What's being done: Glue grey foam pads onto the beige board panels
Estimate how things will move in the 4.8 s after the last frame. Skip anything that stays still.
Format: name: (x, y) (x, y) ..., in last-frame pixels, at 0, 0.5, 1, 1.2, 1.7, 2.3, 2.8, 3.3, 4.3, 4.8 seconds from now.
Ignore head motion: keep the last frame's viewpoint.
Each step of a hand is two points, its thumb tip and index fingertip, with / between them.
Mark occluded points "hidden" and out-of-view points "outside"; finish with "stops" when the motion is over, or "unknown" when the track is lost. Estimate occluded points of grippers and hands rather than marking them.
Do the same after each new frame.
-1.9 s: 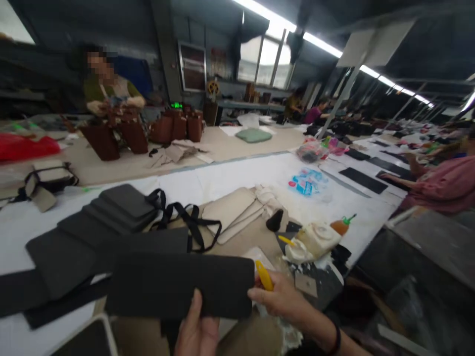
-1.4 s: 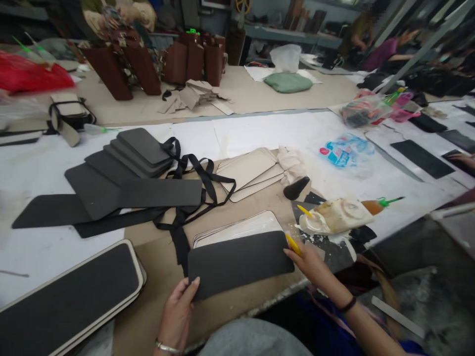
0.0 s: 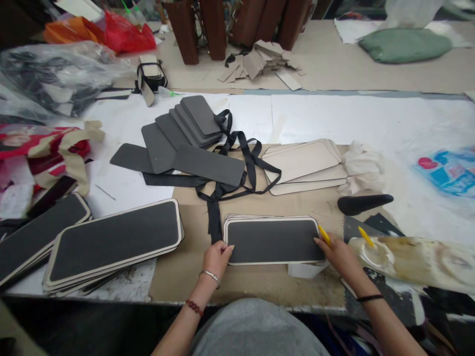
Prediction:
grey foam pad: (274, 241) (262, 242) (263, 240) (272, 237) (259, 238) (263, 236) (260, 239) (253, 241) (282, 242) (171, 221)
beige board panel: (274, 241) (274, 241) (274, 241) (278, 244) (259, 246) (262, 242) (262, 241) (258, 242) (280, 244) (166, 223)
yellow-handled glue brush: (325, 236) (322, 235) (328, 237) (329, 237) (320, 240) (319, 237) (319, 237) (318, 241) (252, 230) (204, 222)
left hand: (232, 246)/(226, 256) (234, 246)/(227, 258) (233, 247)/(226, 257) (227, 248)/(226, 248) (222, 244)/(217, 247) (221, 231)/(215, 241) (222, 230)/(214, 240) (225, 235)/(215, 242) (224, 238)/(217, 247) (8, 272)/(18, 278)
right hand: (316, 239)/(317, 241) (317, 238)/(317, 239) (323, 239)/(322, 241) (321, 239)/(320, 239) (313, 242)/(311, 245) (305, 241)/(310, 248) (305, 240)/(311, 249) (308, 249)/(315, 256) unknown

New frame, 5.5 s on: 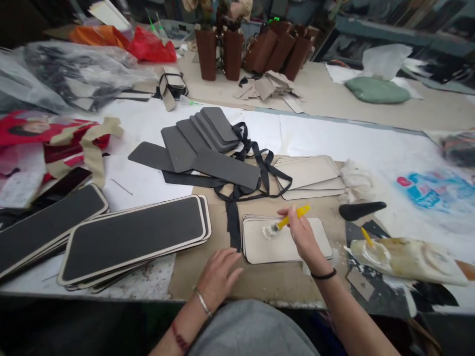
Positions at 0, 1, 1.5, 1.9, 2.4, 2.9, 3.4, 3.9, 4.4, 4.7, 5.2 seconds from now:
yellow-handled glue brush: (290, 219) (351, 230) (376, 257) (403, 255) (424, 274) (351, 250) (288, 224) (352, 229) (324, 250) (275, 257) (319, 255)
left hand: (239, 268)/(241, 257) (252, 258)/(257, 252) (252, 256)/(257, 249) (252, 256)/(257, 249) (252, 255)/(258, 248) (252, 255)/(253, 249) (251, 255)/(254, 249) (252, 254)/(255, 249) (251, 255)/(255, 248) stops
right hand: (292, 206)/(280, 213) (346, 223)/(343, 227) (368, 252)/(361, 252) (400, 252)/(395, 254) (410, 267)/(406, 266) (346, 246)/(343, 246) (286, 217)/(286, 221) (348, 221)/(346, 225) (320, 242)/(317, 243) (274, 253)/(269, 253) (316, 249)/(313, 251)

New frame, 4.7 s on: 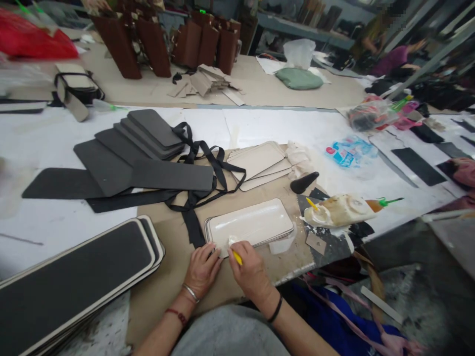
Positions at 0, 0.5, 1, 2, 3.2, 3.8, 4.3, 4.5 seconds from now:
yellow-handled glue brush: (236, 254) (276, 235) (286, 236) (282, 223) (226, 230) (234, 236) (247, 239) (295, 224)
right hand: (234, 250)/(230, 252) (272, 230)/(272, 232) (281, 235)/(279, 234) (282, 218)/(281, 219) (223, 231)/(220, 230) (229, 239)/(229, 239) (246, 233)/(246, 236) (291, 219)/(291, 222)

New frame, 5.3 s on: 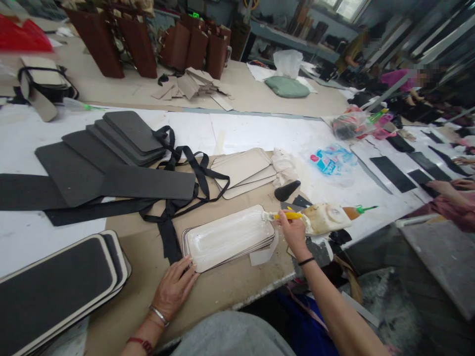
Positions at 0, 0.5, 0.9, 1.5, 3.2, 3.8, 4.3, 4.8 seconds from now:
yellow-handled glue brush: (284, 217) (280, 224) (271, 219) (267, 209) hidden (183, 190) (185, 182) (194, 190)
right hand: (277, 211)/(276, 214) (272, 221)/(272, 223) (265, 215)/(265, 218) (260, 204)/(262, 210) unknown

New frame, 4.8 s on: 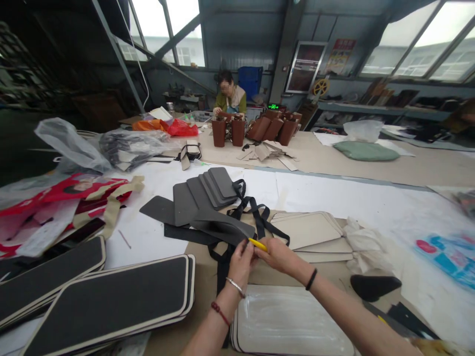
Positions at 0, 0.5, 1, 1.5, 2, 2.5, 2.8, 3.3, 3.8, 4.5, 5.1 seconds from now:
yellow-handled glue brush: (258, 244) (262, 247) (267, 250) (276, 275) (313, 347) (350, 345) (351, 324) (349, 323) (345, 323) (352, 320) (358, 328)
grey foam pad: (224, 223) (237, 221) (238, 232) (242, 224) (261, 278) (289, 322) (291, 317) (290, 314) (290, 316) (293, 317) (288, 316)
grey foam pad: (221, 232) (222, 228) (220, 229) (216, 220) stops
left hand: (253, 242)/(252, 240) (250, 247)/(251, 248) (256, 258)/(257, 254) (233, 235)/(242, 239) (264, 302)/(257, 299) (244, 313)/(239, 315) (248, 318)/(239, 332) (245, 316)/(240, 329) (249, 317)/(240, 329) (250, 318)/(240, 327) (237, 308)/(232, 313)
right hand: (256, 248)/(257, 252) (254, 257)/(254, 261) (258, 260)/(260, 267) (285, 265)/(280, 270) (299, 342)/outside (344, 350)/(344, 355) (341, 328)/(344, 337) (337, 326)/(343, 336) (339, 323)/(342, 330) (344, 322)/(348, 328) (341, 327)/(343, 342)

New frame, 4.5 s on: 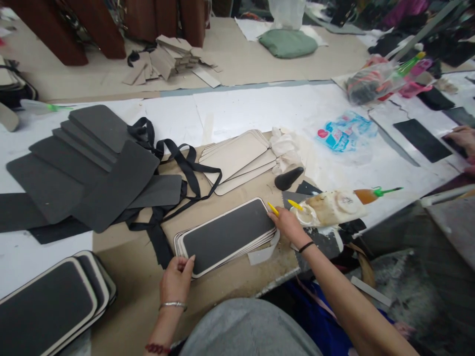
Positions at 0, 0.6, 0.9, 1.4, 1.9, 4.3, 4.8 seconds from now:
yellow-handled glue brush: (274, 210) (276, 214) (272, 219) (271, 220) (272, 220) hidden hidden
grey foam pad: (228, 236) (225, 238) (221, 243) (220, 246) (222, 243) (223, 254) (245, 253)
beige board panel: (228, 236) (205, 252) (202, 261) (208, 262) (205, 260) (134, 338) (145, 350)
left hand: (193, 257)/(187, 267) (176, 259)/(175, 263) (177, 258)/(170, 268) (178, 259)/(171, 268) (174, 259)/(169, 268) (175, 268)/(175, 274) (187, 266)/(185, 271)
right hand: (269, 214)/(272, 215) (265, 220)/(268, 227) (262, 226)/(267, 234) stops

